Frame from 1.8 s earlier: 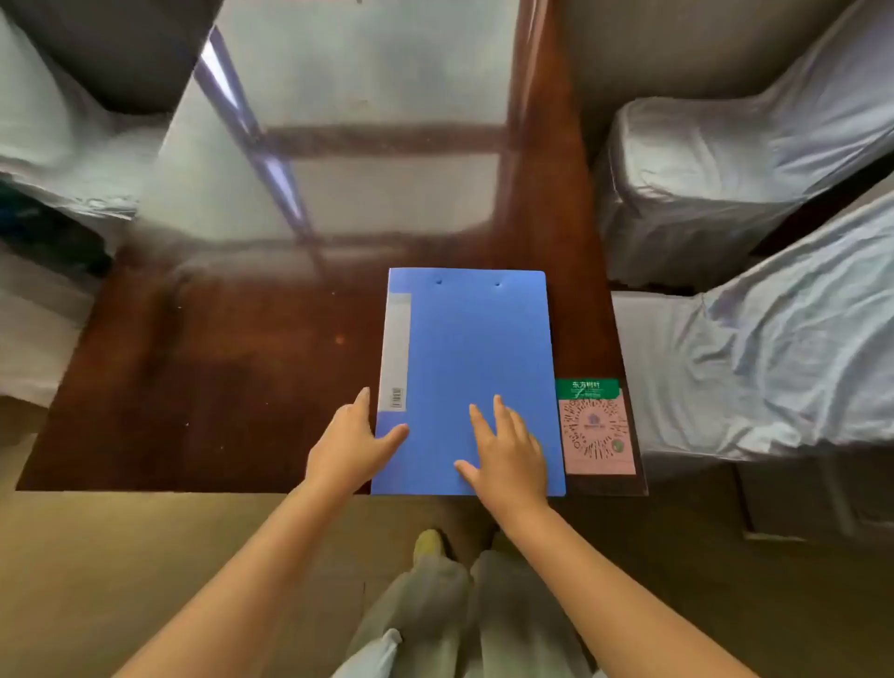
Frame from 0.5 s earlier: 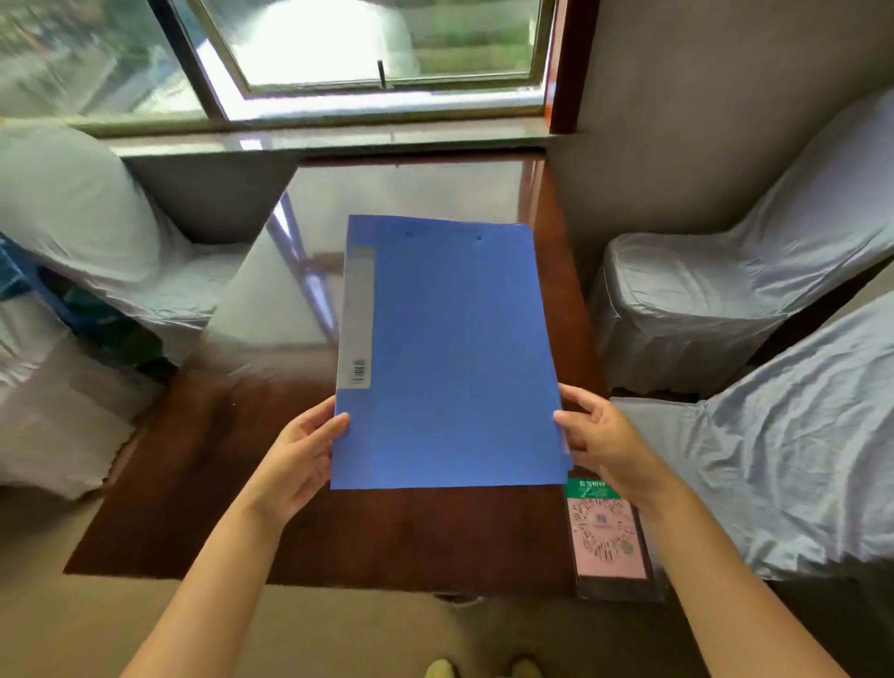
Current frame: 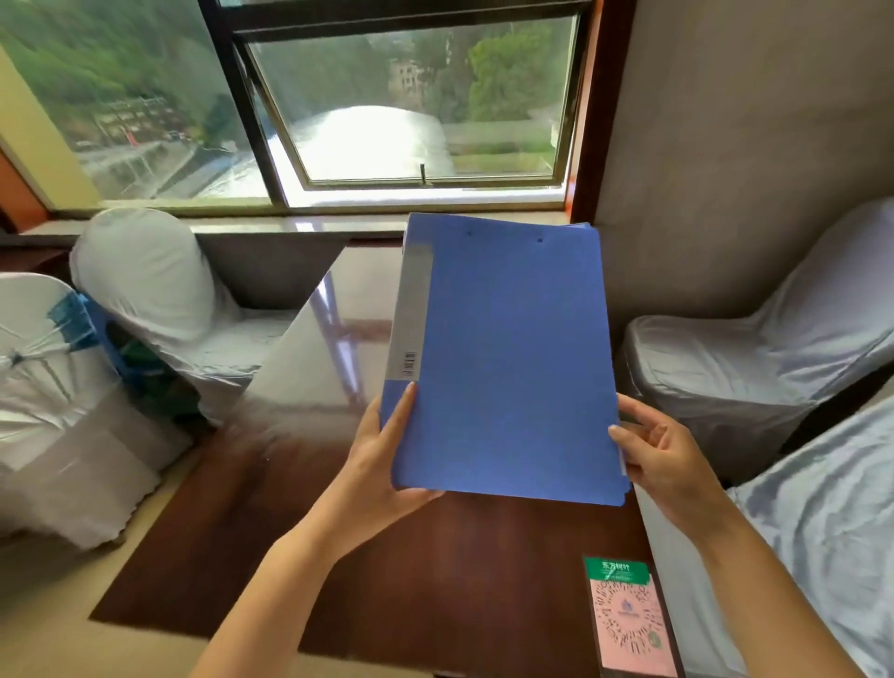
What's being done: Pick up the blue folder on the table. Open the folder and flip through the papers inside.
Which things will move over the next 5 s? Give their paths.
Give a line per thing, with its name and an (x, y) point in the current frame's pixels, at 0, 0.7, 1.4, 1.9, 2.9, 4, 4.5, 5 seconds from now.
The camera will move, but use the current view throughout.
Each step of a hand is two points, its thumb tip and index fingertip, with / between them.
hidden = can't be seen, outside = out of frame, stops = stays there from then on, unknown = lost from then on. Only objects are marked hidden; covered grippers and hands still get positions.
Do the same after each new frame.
blue folder: (506, 356) (475, 354) (402, 335) (400, 340) (384, 329) (430, 338) (425, 352) (417, 350)
menu sheet with orange bands: hidden (535, 344) (535, 344) (538, 341) (508, 310) (352, 334) stops
menu sheet with orange bands: hidden hidden hidden hidden (580, 306) (558, 343) (549, 352) (535, 331)
left hand: (444, 491)/(414, 377) (384, 392)/(402, 371) (402, 467)/(386, 431) (398, 478)/(382, 446) (413, 465)/(395, 433) (409, 478)/(399, 438) (406, 482)/(395, 450) (408, 478)/(396, 434)
right hand: (606, 427)/(596, 392) (627, 440)/(625, 384) (654, 449)/(649, 376) (621, 446)/(653, 355) (505, 399)/(583, 342) (664, 477)/(656, 411) (658, 424)/(657, 418) (548, 394)/(524, 374)

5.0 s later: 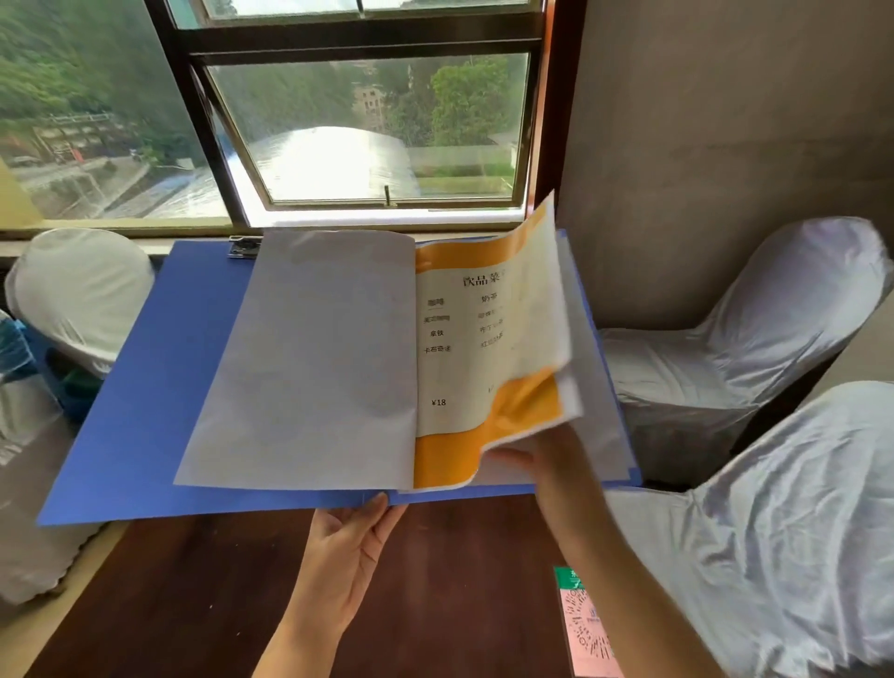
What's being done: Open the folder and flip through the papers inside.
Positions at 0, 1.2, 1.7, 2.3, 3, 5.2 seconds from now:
blue folder: (384, 370) (369, 366) (362, 362) (368, 368) (376, 363) (437, 378)
menu sheet with orange bands: (496, 350) (296, 356) (296, 356) (296, 356) hidden hidden
white sheet with drink pictures on one side: (594, 398) (594, 398) (483, 356) (485, 349) (302, 351) hidden
left hand: (377, 499)/(364, 456) (359, 490)/(350, 451) (357, 492)/(344, 452) (361, 491)/(345, 450) (371, 500)/(363, 446) (336, 462)/(336, 478)
right hand: (510, 409)/(486, 392) (586, 446)/(577, 397) (578, 423)/(577, 424) (560, 388)/(540, 358) (345, 488)/(317, 424) (561, 452)/(561, 401)

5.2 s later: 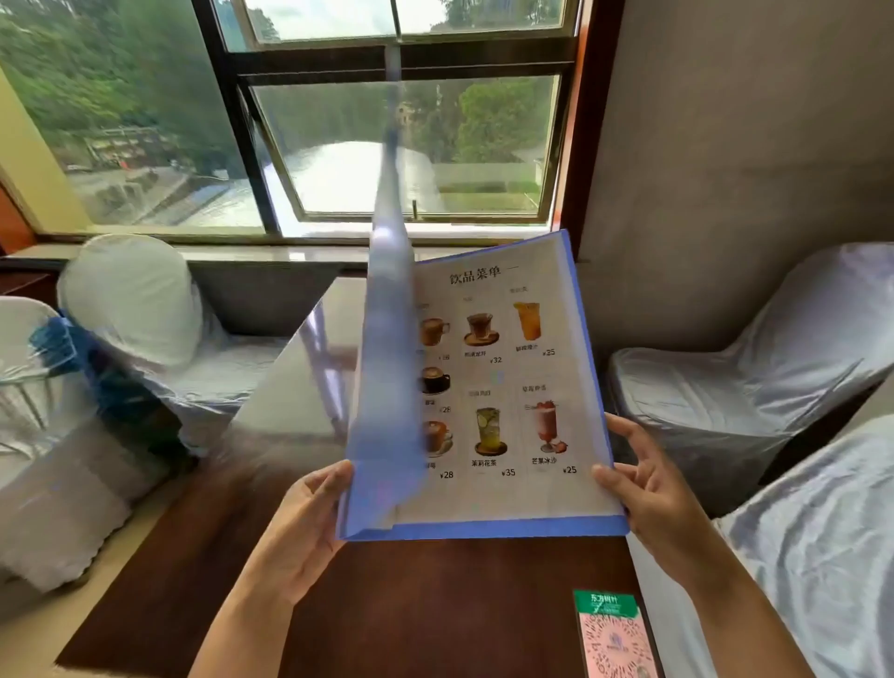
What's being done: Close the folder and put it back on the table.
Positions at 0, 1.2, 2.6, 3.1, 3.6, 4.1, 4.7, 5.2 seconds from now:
blue folder: (468, 391) (491, 449) (477, 545) (483, 560) (484, 568) (487, 574) stops
left hand: (368, 469)/(367, 485) (394, 517)/(405, 500) outside/(427, 634) outside/(429, 665) outside/(430, 676) outside stops
right hand: (590, 471)/(591, 421) (576, 503)/(574, 484) outside/(527, 644) outside outside outside stops

